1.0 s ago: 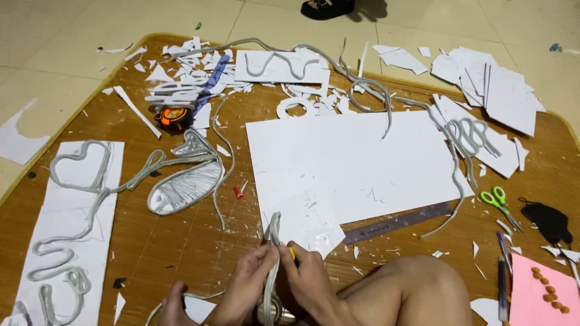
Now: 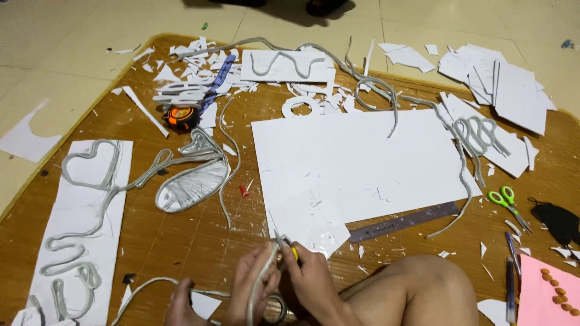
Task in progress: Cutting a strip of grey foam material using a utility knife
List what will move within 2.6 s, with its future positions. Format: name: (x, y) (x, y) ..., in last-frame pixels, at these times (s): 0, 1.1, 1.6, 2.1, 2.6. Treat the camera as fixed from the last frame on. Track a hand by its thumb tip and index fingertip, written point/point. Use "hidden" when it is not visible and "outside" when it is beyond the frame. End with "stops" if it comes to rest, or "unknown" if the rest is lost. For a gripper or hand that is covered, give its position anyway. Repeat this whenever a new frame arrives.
long grey foam strip: (264, 269) (256, 255) (262, 266) (275, 263) (271, 240)
left hand: (211, 302)/(198, 270) (216, 309)/(194, 277) (215, 307)/(189, 278) (235, 291)/(217, 273) (256, 274)/(251, 256)

